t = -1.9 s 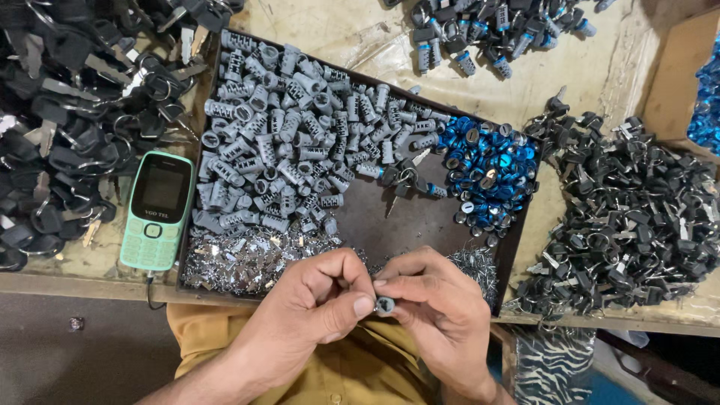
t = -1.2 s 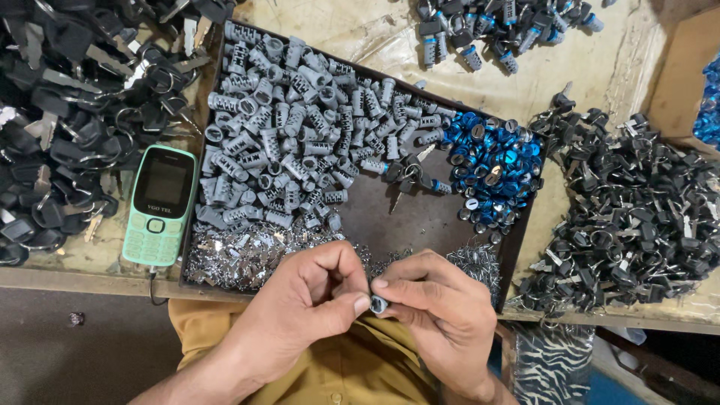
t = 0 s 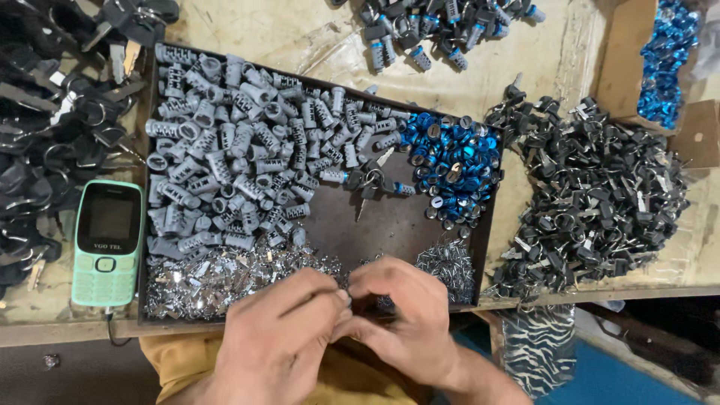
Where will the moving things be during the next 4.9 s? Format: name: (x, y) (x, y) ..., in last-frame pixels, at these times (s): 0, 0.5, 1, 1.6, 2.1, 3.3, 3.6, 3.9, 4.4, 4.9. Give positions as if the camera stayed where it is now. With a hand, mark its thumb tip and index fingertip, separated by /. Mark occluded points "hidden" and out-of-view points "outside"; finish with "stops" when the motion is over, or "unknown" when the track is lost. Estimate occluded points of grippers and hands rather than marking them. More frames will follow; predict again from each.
grey lock cylinder: hidden hidden (361, 302) hidden hidden hidden (351, 225) (338, 182) stops
blue metal lock cap: hidden hidden (371, 294) (351, 299) (322, 279) (359, 235) (367, 226) (348, 174) stops
bunch of black keys with lock cylinders: (369, 182) (369, 182) (369, 182) (369, 182) (369, 182) (388, 330) (392, 235) (364, 176) (374, 165) (374, 165)
left hand: (337, 315)/(338, 306) (320, 304)/(321, 293) (357, 311)/(353, 304) (348, 308)/(339, 273) (316, 285)/(322, 275) (326, 317)/(342, 286) (323, 290)/(304, 253) (280, 290)/(275, 279) (261, 311)/(254, 303) (323, 326)/(318, 311)
right hand: (336, 317)/(357, 287) (429, 178)/(435, 174) (372, 311)/(378, 281) (365, 339)/(363, 297) (393, 220)/(374, 198) (353, 305)/(368, 301) (369, 229)/(375, 221) (365, 219)/(359, 204) (330, 274)/(324, 265) (337, 320)/(343, 308)

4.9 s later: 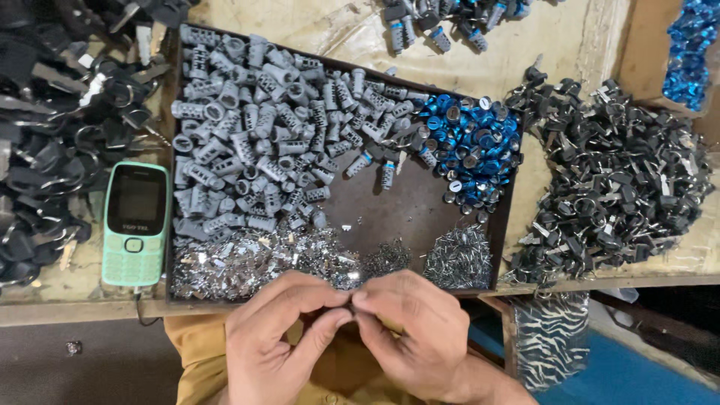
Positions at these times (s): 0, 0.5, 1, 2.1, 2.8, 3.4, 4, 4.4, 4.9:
left hand: (342, 309)/(337, 294) (353, 313)/(346, 310) (357, 302)/(349, 306) (377, 296)/(373, 302) (364, 300)/(360, 304) (401, 290)/(400, 300) (419, 291)/(418, 298) (442, 293)/(436, 299) (464, 296)/(459, 305)
right hand: (356, 302)/(363, 290) (380, 289)/(402, 263) (440, 216)/(444, 211) (393, 295)/(396, 281) (480, 276)/(483, 267) (423, 301)/(427, 296) (435, 294)/(440, 292) (445, 301)/(459, 296) (464, 301)/(478, 298)

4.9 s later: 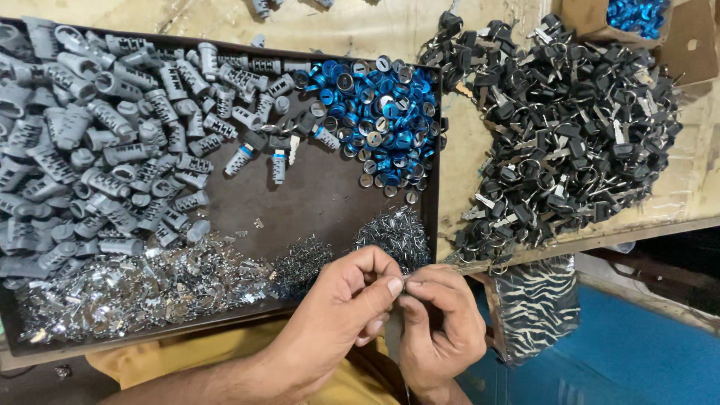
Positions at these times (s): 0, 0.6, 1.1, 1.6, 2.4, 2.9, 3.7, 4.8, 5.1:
grey lock cylinder: hidden hidden hidden (315, 267) (300, 289) (292, 290) hidden (287, 299) (289, 323)
blue metal lock cap: hidden hidden hidden hidden hidden hidden (323, 274) (291, 293) (293, 310)
left hand: (399, 283)/(395, 294) (376, 269)/(371, 281) (306, 275)/(299, 281) (282, 267)/(283, 279) (298, 289)/(271, 291) (278, 306)/(278, 291) (292, 301)/(287, 296) (293, 299)/(277, 272) (291, 311)/(296, 255)
right hand: (401, 289)/(415, 283) (445, 242)/(456, 235) (286, 97)/(284, 81) (324, 268)/(308, 248) (325, 287)/(287, 263) (285, 302)/(299, 267) (336, 279)/(321, 262) (304, 323)/(294, 284) (281, 330)/(293, 289)

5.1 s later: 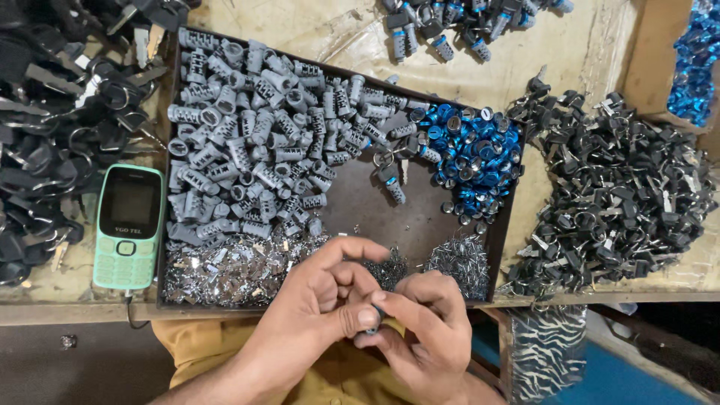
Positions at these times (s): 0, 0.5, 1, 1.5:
bunch of black keys with lock cylinders: (391, 158) (391, 158) (401, 156) (500, 172)
grey lock cylinder: (370, 324) (353, 276) (351, 286) (344, 287)
blue metal lock cap: (375, 313) (359, 269) (357, 283) (352, 286)
left hand: (377, 313)/(381, 264) (351, 276)/(360, 272) (349, 282)/(358, 280) (345, 293)/(354, 277)
right hand: (356, 330)/(379, 294) (388, 272)/(388, 236) (423, 173)/(404, 163) (540, 185)/(537, 169)

